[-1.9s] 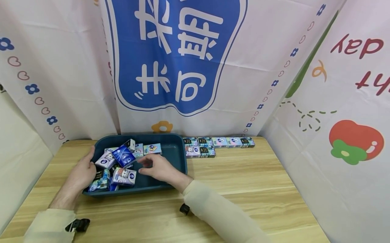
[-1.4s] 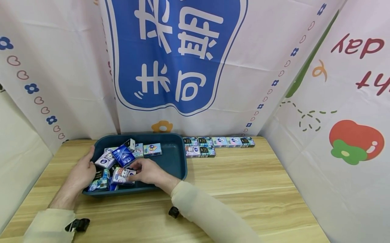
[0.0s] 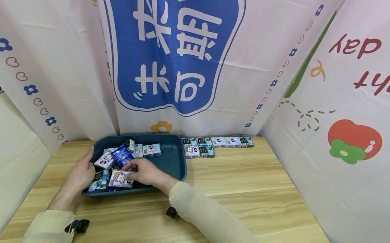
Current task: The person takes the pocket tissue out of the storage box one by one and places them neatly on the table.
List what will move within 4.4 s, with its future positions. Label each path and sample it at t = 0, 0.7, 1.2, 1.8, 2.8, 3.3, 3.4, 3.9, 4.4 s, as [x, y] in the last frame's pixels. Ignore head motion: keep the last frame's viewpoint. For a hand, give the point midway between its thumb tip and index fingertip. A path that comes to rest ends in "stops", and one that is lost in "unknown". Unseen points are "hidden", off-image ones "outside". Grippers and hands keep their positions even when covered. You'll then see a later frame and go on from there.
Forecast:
lilac cartoon tissue pack: [121, 179] [141, 168] [157, 158] [178, 150] [213, 144] [221, 145] [223, 145] [224, 151] [223, 151]
right hand: [119, 174] [138, 162] [155, 152] [176, 144] [210, 139] [219, 139] [220, 140] [219, 144] [220, 144]

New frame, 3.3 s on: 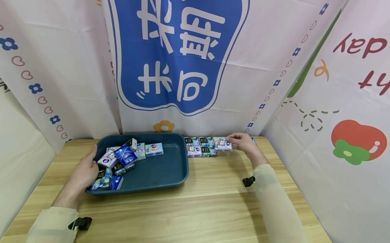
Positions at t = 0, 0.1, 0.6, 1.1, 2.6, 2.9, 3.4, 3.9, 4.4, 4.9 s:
light blue cartoon tissue pack: [154, 149] [154, 149] [154, 149] [154, 149] [154, 149] [154, 149] [154, 149] [154, 149] [154, 150] [155, 158]
right hand: [221, 139] [222, 140] [222, 144] [222, 143] [196, 140] [184, 141] [166, 142] [153, 147] [152, 154] [153, 162]

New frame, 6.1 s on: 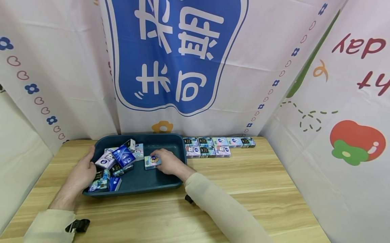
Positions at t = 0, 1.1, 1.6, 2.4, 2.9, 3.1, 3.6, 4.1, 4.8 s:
light blue cartoon tissue pack: [153, 162] [167, 151] [184, 145] [211, 142] [226, 142] [231, 142] [238, 145] [239, 151] [237, 151]
right hand: [149, 161] [162, 150] [179, 144] [206, 141] [221, 142] [226, 142] [233, 146] [236, 150] [231, 149]

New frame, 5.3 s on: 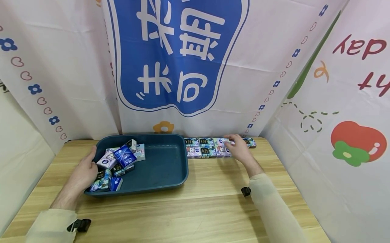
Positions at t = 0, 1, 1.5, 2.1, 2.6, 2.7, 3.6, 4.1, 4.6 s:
dark blue tissue pack: [125, 156] [125, 156] [125, 156] [125, 156] [125, 156] [125, 156] [124, 160] [125, 160] [142, 157]
right hand: [219, 140] [180, 144] [160, 148] [140, 155] [125, 159] [120, 160] [115, 164] [119, 165] [137, 163]

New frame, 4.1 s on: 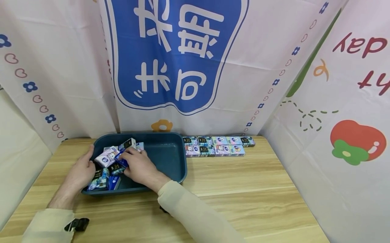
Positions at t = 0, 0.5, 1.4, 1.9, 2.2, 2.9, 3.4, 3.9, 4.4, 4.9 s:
dark blue tissue pack: [123, 159] [140, 156] [170, 147] [187, 144] [199, 143] [223, 140] [237, 141] [250, 144] [253, 149] [256, 151]
right hand: [117, 164] [135, 162] [169, 148] [187, 143] [198, 141] [222, 138] [236, 139] [248, 141] [252, 147] [251, 149]

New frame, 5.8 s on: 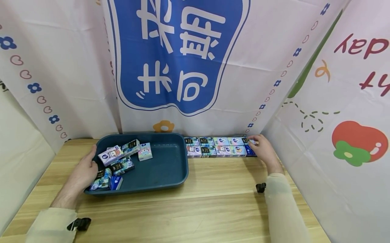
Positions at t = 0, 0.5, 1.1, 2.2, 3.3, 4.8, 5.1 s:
pastel pink and blue tissue pack: [145, 151] [145, 151] [145, 151] [145, 152] [147, 152] [157, 156] [162, 154]
right hand: [242, 141] [216, 137] [185, 139] [142, 153] [140, 161] [154, 157] [159, 154]

